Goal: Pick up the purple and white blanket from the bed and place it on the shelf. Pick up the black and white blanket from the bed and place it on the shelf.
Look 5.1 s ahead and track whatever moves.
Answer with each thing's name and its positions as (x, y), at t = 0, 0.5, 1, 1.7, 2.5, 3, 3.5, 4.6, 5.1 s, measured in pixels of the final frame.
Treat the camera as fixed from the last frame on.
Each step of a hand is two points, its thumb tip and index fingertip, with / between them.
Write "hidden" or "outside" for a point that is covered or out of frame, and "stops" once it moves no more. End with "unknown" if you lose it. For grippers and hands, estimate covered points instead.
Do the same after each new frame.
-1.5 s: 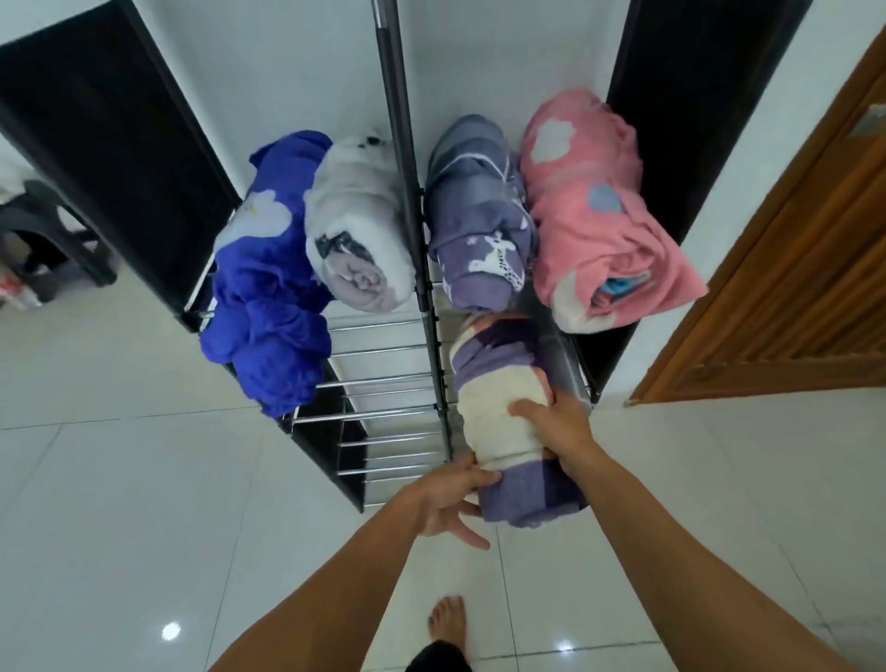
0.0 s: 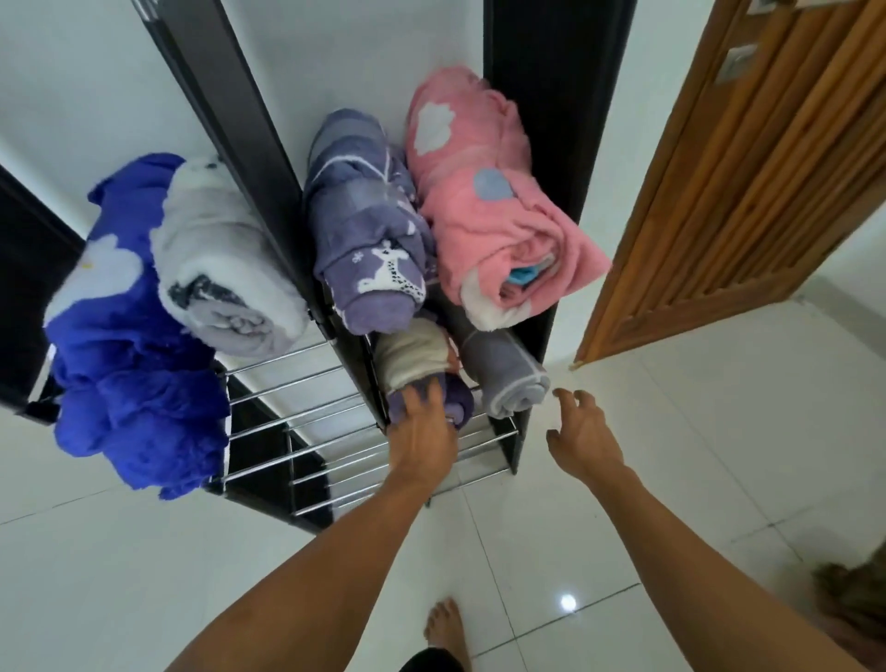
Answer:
purple and white rolled blanket: (421, 369) (450, 422) (450, 422) (450, 422) (450, 422) hidden hidden hidden hidden
left hand: (447, 430)/(431, 384) outside/(766, 615) unknown
right hand: (552, 431)/(559, 393) outside unknown

